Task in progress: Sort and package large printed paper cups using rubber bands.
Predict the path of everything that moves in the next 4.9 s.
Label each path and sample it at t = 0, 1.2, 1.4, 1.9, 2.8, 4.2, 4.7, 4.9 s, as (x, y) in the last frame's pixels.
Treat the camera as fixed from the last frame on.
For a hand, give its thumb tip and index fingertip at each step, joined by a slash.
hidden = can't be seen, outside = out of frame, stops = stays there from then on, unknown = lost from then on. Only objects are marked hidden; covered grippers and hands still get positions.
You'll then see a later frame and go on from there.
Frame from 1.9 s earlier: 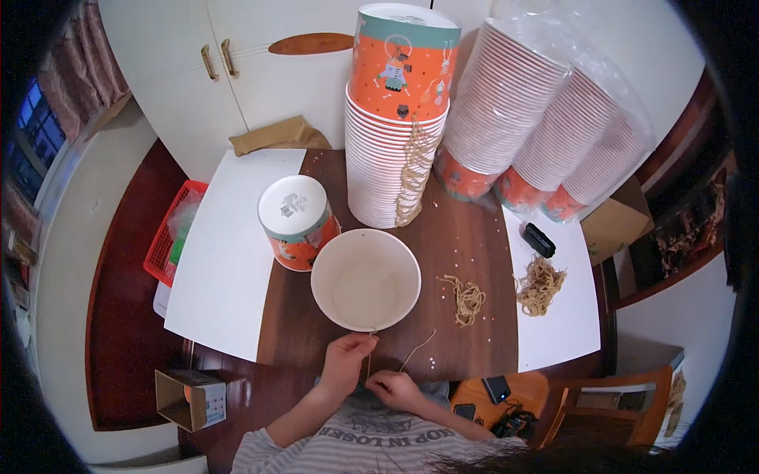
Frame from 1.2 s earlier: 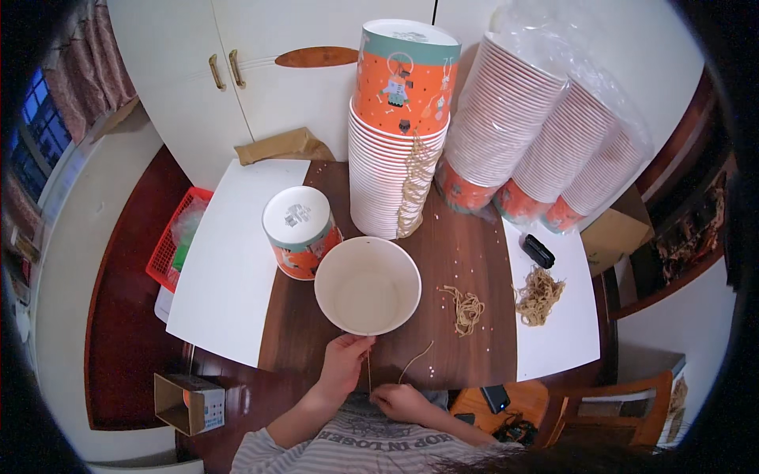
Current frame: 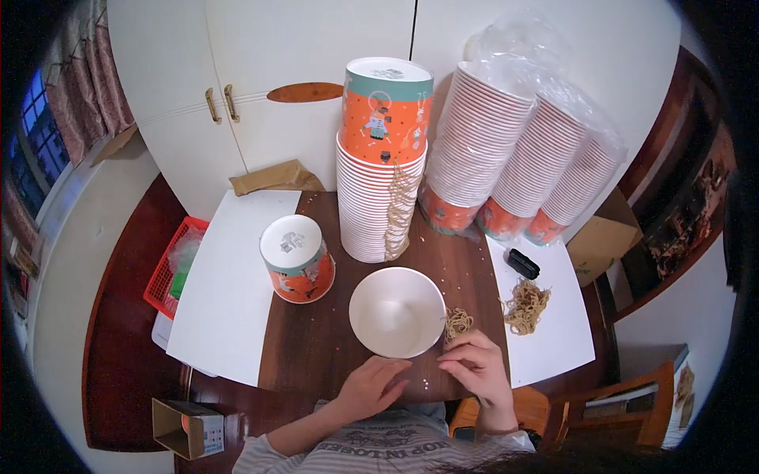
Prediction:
large orange printed paper cup with white interior: (397, 313) (401, 318) (398, 315) (402, 313) (412, 320) stops
tan twine string: (444, 335) (363, 309) (356, 299) (363, 302) (364, 316) (366, 308) (367, 302) (365, 300)
left hand: (401, 381)/(406, 362) (340, 300)/(341, 296) (344, 302)/(345, 298) (351, 302)/(353, 300) (360, 325)/(353, 319) (362, 318)/(350, 304) (365, 314)/(354, 302) (359, 315)/(348, 302)
right hand: (444, 366)/(446, 359) (381, 289)/(371, 289) (380, 285)/(373, 282) (372, 308)/(375, 304) (373, 331)/(366, 322) (376, 319)/(375, 315) stops

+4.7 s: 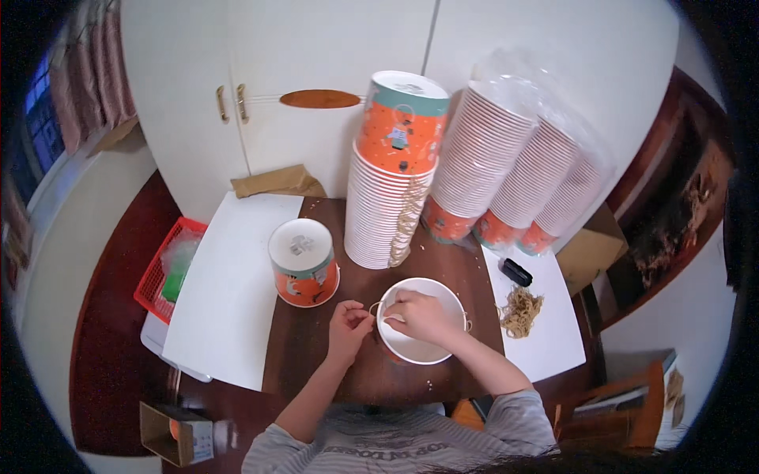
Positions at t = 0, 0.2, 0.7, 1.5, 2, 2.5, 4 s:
tan twine string: (375, 306) (373, 305) (369, 308) (377, 317) (393, 321) (391, 320) (384, 323)
left hand: (372, 319)/(362, 307) (366, 319)/(355, 306) (359, 323)/(351, 311) (373, 330)/(364, 318) (390, 335)/(381, 324) (392, 333)/(384, 322) (382, 336)/(378, 330)
right hand: (393, 323)/(392, 317) (387, 323)/(387, 316) (379, 327)/(377, 317) (389, 332)/(385, 327) (406, 341)/(397, 331) (407, 342)/(398, 333) (394, 332)/(389, 328)

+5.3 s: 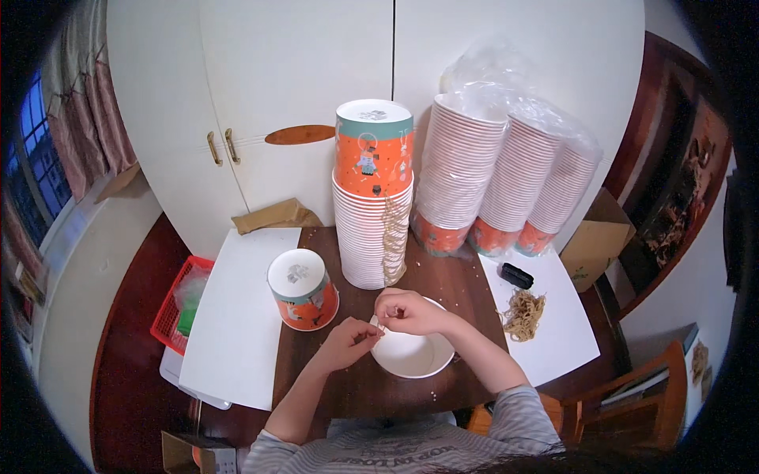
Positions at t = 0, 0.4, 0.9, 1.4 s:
tan twine string: (381, 326) (379, 328) (365, 325) (356, 323)
left hand: (374, 340)/(376, 331) (374, 339)/(371, 336) (368, 340)/(365, 334) (357, 332)/(361, 330)
right hand: (386, 324)/(385, 322) (384, 316)/(384, 316) (367, 315)/(369, 310) (367, 339)/(367, 325)

